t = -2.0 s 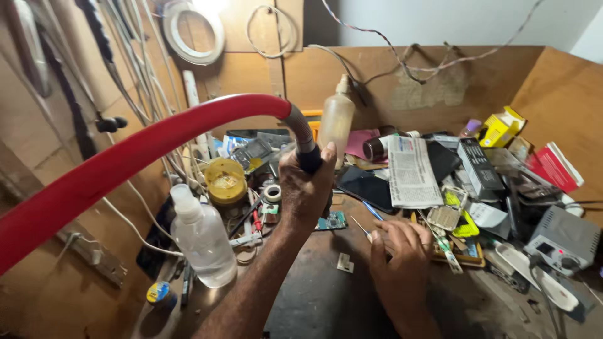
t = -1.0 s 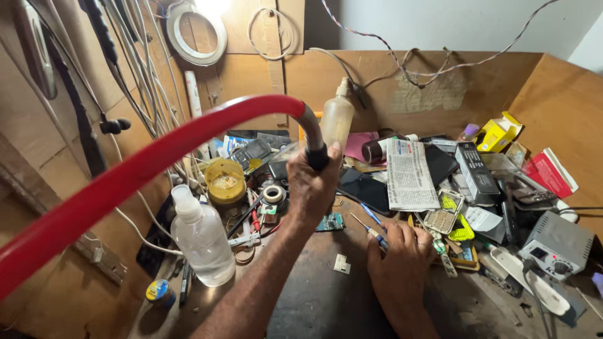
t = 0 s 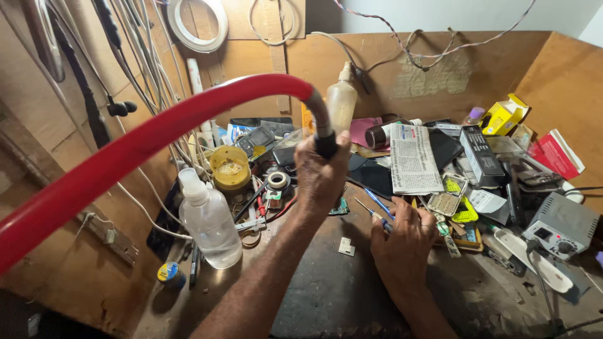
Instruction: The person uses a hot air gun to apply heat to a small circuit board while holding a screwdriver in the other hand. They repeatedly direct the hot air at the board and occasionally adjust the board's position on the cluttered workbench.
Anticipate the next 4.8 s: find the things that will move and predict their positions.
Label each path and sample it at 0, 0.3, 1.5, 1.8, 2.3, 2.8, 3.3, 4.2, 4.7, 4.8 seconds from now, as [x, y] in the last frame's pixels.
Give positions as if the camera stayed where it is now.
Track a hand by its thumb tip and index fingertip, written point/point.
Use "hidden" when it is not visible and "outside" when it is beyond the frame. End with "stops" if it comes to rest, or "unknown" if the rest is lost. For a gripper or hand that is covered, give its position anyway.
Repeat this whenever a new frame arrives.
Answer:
hot air gun with red hose: [326, 147] [317, 142] [314, 135] [298, 133] [291, 131] [281, 132] [287, 132] [290, 133] [282, 133] [272, 127]
small dark-handled screwdriver: [376, 217] [374, 217] [375, 211] [358, 209] [350, 207] [345, 206] [347, 207] [347, 206] [341, 207] [339, 207]
left hand: [345, 133]/[342, 154] [341, 132]/[341, 153] [334, 122]/[333, 142] [319, 120]/[318, 141] [307, 118]/[307, 141] [300, 122]/[300, 144] [304, 120]/[303, 141] [309, 121]/[308, 141] [297, 119]/[297, 142] [292, 117]/[293, 138]
right hand: [374, 220]/[393, 199] [376, 221]/[395, 201] [376, 218]/[391, 202] [361, 216]/[375, 200] [352, 214]/[366, 200] [346, 213]/[359, 199] [348, 213]/[361, 200] [349, 211]/[362, 197] [342, 211]/[354, 197] [342, 213]/[353, 201]

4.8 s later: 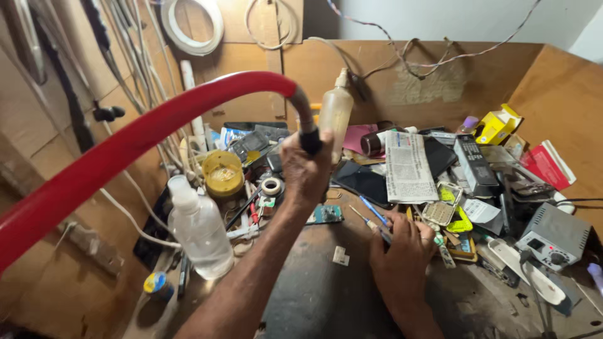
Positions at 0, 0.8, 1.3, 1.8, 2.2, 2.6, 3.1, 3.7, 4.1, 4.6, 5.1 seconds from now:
hot air gun with red hose: [310, 142] [306, 148] [319, 154] [316, 150] [310, 150] [317, 150] [307, 150] [313, 151] [306, 152] [307, 155] [310, 157]
left hand: [332, 133]/[331, 154] [330, 138]/[326, 159] [338, 141]/[332, 163] [337, 140]/[333, 163] [335, 142]/[332, 164] [338, 140]/[335, 165] [332, 141]/[330, 163] [332, 141]/[328, 164] [327, 143]/[326, 163] [328, 143]/[327, 162] [331, 146]/[329, 168]

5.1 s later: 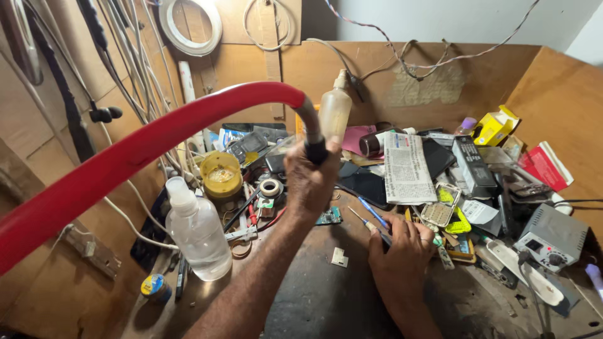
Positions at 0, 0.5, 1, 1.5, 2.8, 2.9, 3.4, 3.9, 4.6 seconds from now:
hot air gun with red hose: [316, 152] [306, 153] [307, 156] [307, 150] [291, 144] [294, 147] [303, 147] [296, 142] [301, 146]
small dark-handled screwdriver: [370, 227] [368, 227] [366, 226] [364, 225] [360, 224] stops
left hand: [336, 140]/[334, 162] [331, 142]/[331, 165] [326, 143]/[325, 164] [327, 138]/[326, 159] [313, 134]/[310, 152] [315, 136]/[313, 154] [322, 134]/[321, 157] stops
right hand: [373, 232]/[385, 220] [371, 233]/[384, 220] [368, 229]/[378, 220] [367, 229]/[379, 220] [363, 227]/[374, 219] stops

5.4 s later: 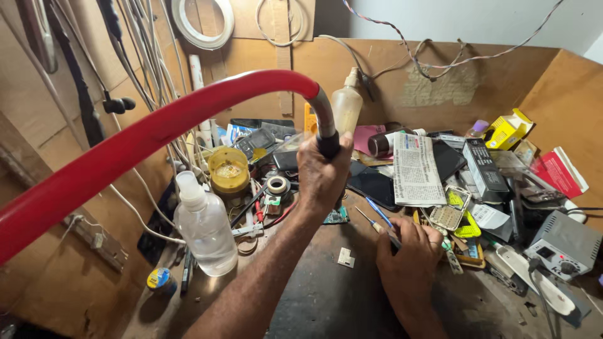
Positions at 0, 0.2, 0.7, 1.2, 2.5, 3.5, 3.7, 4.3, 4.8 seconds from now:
hot air gun with red hose: [329, 146] [318, 146] [326, 154] [328, 151] [311, 143] [320, 147] [307, 143] [319, 149] [309, 145]
left hand: [348, 135]/[344, 158] [342, 136]/[338, 156] [348, 143]/[345, 166] [347, 139]/[343, 164] [336, 134]/[335, 156] [339, 136]/[335, 157] [333, 133]/[332, 154] [337, 136]/[333, 156] [332, 135]/[328, 156]

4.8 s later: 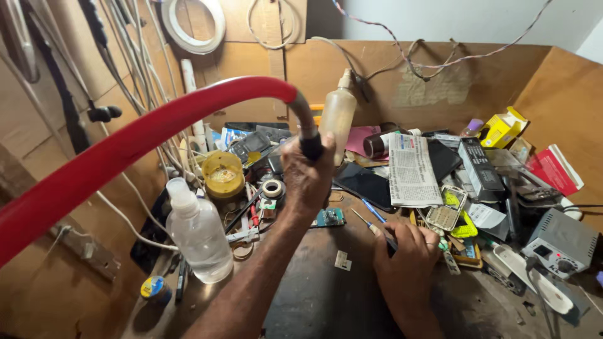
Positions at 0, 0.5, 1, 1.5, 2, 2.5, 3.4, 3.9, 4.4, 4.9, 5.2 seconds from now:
hot air gun with red hose: [311, 148] [308, 152] [321, 152] [311, 144] [303, 147] [313, 154] [310, 149] [313, 157] [326, 158] [314, 155] [320, 151]
left hand: [333, 137]/[330, 158] [332, 139]/[333, 159] [338, 139]/[336, 163] [332, 134]/[331, 158] [325, 135]/[325, 156] [330, 140]/[328, 158] [331, 138]/[329, 160] [333, 144]/[329, 165] [344, 145]/[339, 170] [339, 145]/[338, 165] [340, 139]/[338, 162]

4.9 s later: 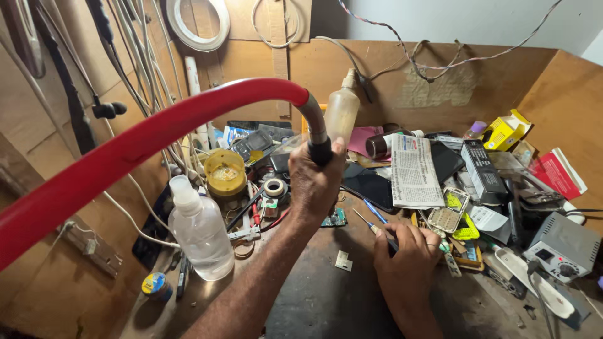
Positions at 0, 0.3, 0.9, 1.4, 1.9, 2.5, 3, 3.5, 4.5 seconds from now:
hot air gun with red hose: [320, 153] [326, 149] [332, 157] [322, 148] [315, 148] [328, 150] [319, 145] [319, 149] [322, 145]

